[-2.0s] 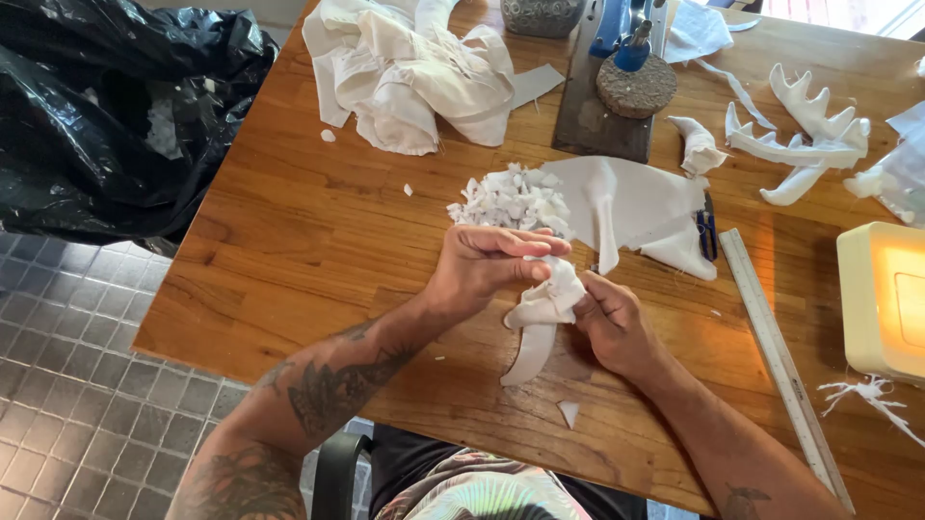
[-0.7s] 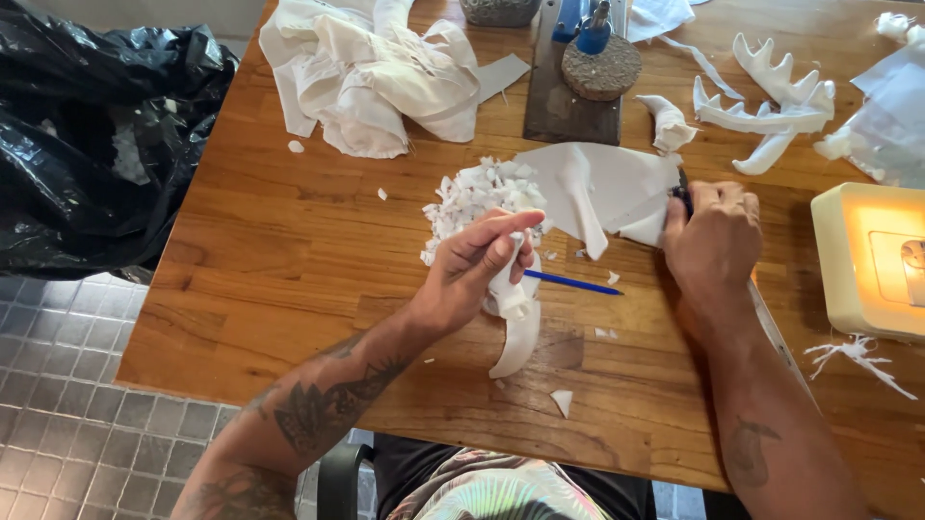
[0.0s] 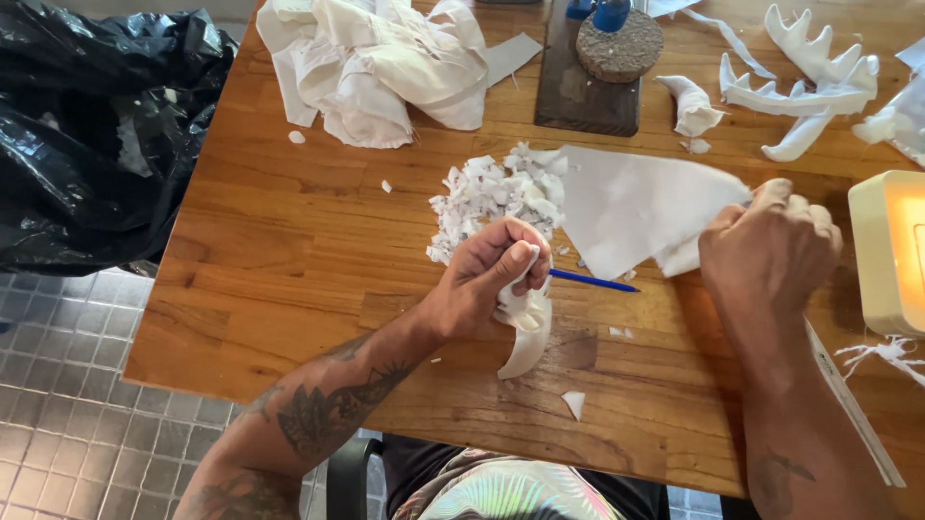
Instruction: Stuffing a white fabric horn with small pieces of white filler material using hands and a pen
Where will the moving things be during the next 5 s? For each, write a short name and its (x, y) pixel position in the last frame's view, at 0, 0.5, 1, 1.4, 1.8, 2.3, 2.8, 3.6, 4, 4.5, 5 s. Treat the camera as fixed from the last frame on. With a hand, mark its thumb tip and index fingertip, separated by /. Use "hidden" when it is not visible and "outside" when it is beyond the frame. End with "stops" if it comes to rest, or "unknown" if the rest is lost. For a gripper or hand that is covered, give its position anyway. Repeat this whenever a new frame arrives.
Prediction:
white fabric horn: (528, 312) (522, 317) (532, 333) (535, 339) (537, 339) (538, 341) (545, 352) (544, 352) (546, 354) (548, 351) (547, 332)
blue thread snips: (721, 198) (747, 203) (681, 265) (640, 266) (641, 272) (633, 282) (618, 275) (642, 313) (626, 280) (628, 263) (655, 297)
left hand: (525, 248)/(535, 256) (525, 250)/(537, 257) (544, 270)/(557, 271) (555, 279)/(570, 281) (557, 278)/(574, 285) (559, 292)/(564, 300) (569, 306)/(565, 325) (564, 303)/(563, 318) (569, 308)/(566, 324) (569, 309)/(579, 309) (565, 289)/(568, 268)
right hand: (748, 210)/(765, 208) (746, 182)/(759, 155) (650, 261)/(630, 269) (611, 261)/(597, 270) (599, 269)/(591, 278) (592, 280)/(589, 288) (602, 270)/(590, 308) (598, 314)/(588, 309) (587, 283)/(580, 298) (622, 251)/(602, 294) (597, 280)/(600, 284)

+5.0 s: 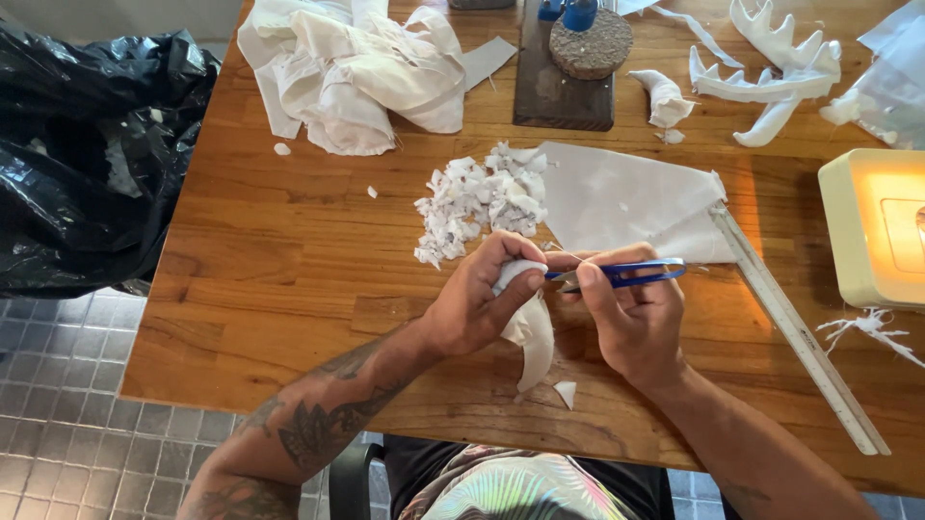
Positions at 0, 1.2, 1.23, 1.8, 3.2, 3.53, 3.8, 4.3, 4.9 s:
white fabric horn: (529, 321) (529, 322) (530, 321) (531, 329) (532, 344) (537, 348) (533, 343) (518, 309) (485, 266)
blue pen: (564, 281) (564, 281) (564, 281) (564, 281) (564, 281) (564, 281) (564, 281) (564, 281) (537, 280)
blue thread snips: (619, 274) (607, 274) (608, 270) (600, 256) (601, 268) (582, 275) (626, 229) (774, 141) (722, 144)
left hand: (544, 278)/(547, 258) (535, 275)/(534, 267) (535, 277)/(536, 269) (540, 287)/(545, 280) (548, 305)/(550, 306) (554, 321)/(557, 320) (544, 306)/(559, 302) (512, 266)/(540, 215) (468, 202)/(476, 181)
right hand: (572, 266)/(576, 270) (571, 269)/(568, 265) (572, 266)/(568, 266) (585, 251)/(570, 291) (568, 283)/(570, 304) (571, 284)/(567, 306) (611, 227)/(599, 251) (772, 163)/(783, 180) (546, 291)/(555, 253)

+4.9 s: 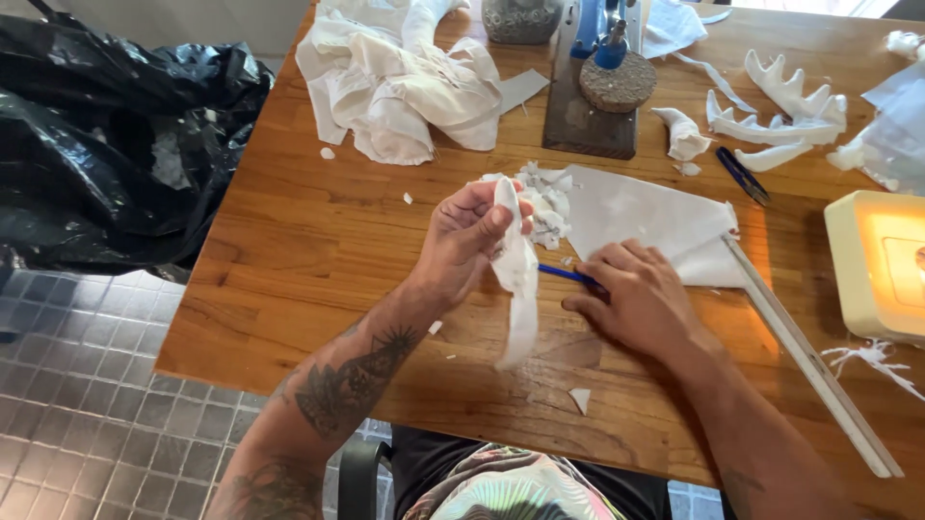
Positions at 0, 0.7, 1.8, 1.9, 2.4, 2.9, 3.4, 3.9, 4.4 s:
white fabric horn: (516, 269) (505, 253) (512, 244) (512, 248) (505, 243) (524, 263) (526, 254) (539, 267) (537, 273)
blue pen: (574, 276) (565, 277) (563, 269) (553, 264) (555, 261) (565, 281) hidden hidden hidden
left hand: (506, 208)/(513, 190) (464, 181)/(501, 166) (512, 211)/(524, 193) (529, 223)/(535, 205) (469, 189)/(509, 184) (548, 243)/(573, 251) (576, 253)/(581, 268) (538, 241)/(557, 245) (535, 239)/(557, 239)
right hand: (566, 301)/(577, 266) (554, 288)/(555, 272) (559, 274)/(548, 256) (554, 274)/(542, 252) (570, 275)/(562, 272) (561, 284)/(556, 283) (564, 286)/(559, 291) (571, 280)/(564, 278) (570, 287)/(560, 292)

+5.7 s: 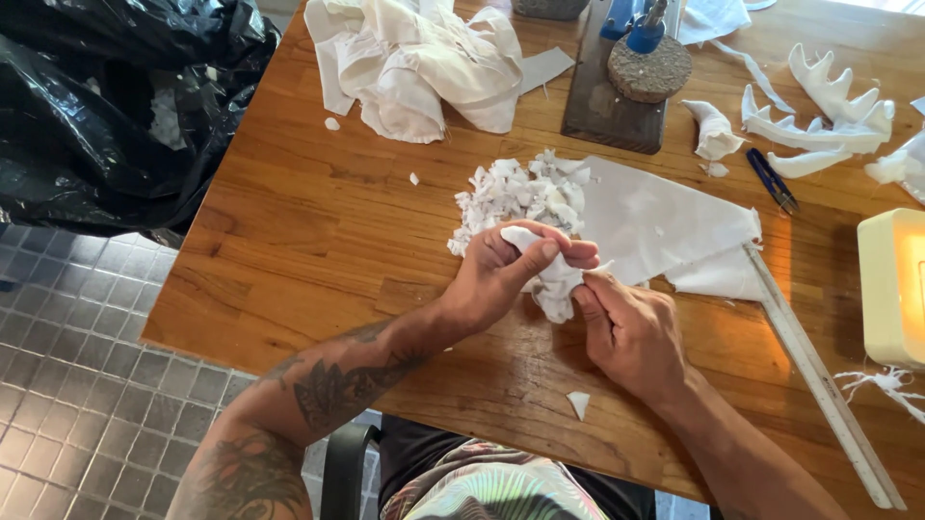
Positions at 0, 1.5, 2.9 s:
white fabric horn: (554, 279) (498, 211) (542, 320)
blue pen: hidden (606, 290) (639, 333)
left hand: (561, 243)/(570, 247) (452, 139)/(476, 125) (447, 302)/(451, 276)
right hand: (582, 287)/(576, 290) (635, 296)/(637, 291) (620, 262)/(631, 238)

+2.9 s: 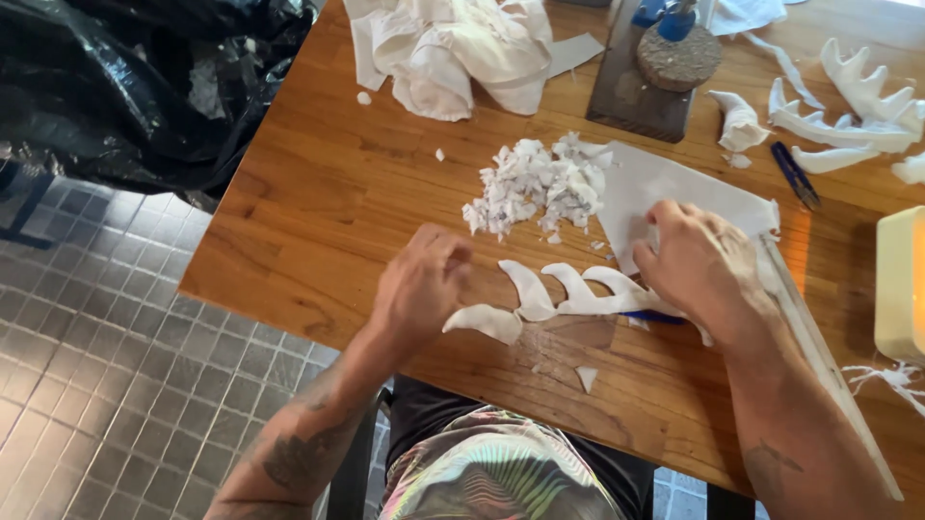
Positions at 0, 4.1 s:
left hand: (467, 273)/(472, 249) (561, 432)/(466, 431)
right hand: (637, 245)/(649, 224) (582, 227)/(574, 212)

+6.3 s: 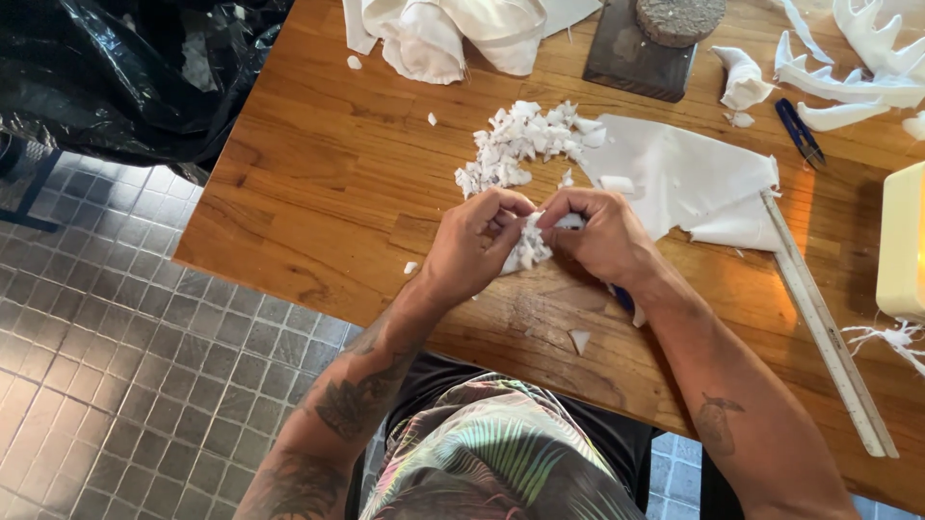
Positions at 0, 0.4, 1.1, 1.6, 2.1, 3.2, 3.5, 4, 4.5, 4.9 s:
white fabric horn: (535, 238) (534, 237) (540, 238) (567, 250) (550, 231) (547, 235) (556, 238) (555, 227) stops
left hand: (524, 221)/(530, 210) (515, 217)/(527, 212) (539, 260)/(533, 216) (519, 226)/(509, 212) (516, 246)/(521, 220) (522, 235)/(526, 216) (523, 237)/(526, 211) (520, 221)/(519, 215) (524, 227)/(522, 225) (527, 227)/(525, 221)
right hand: (533, 235)/(537, 224) (531, 226)/(533, 209) (540, 231)/(553, 215) (546, 251)/(551, 216) (528, 228)/(535, 217) (542, 230)/(542, 220) (544, 235)/(541, 219) (529, 234)/(543, 217) (536, 232)/(545, 217) (543, 233)/(541, 213)

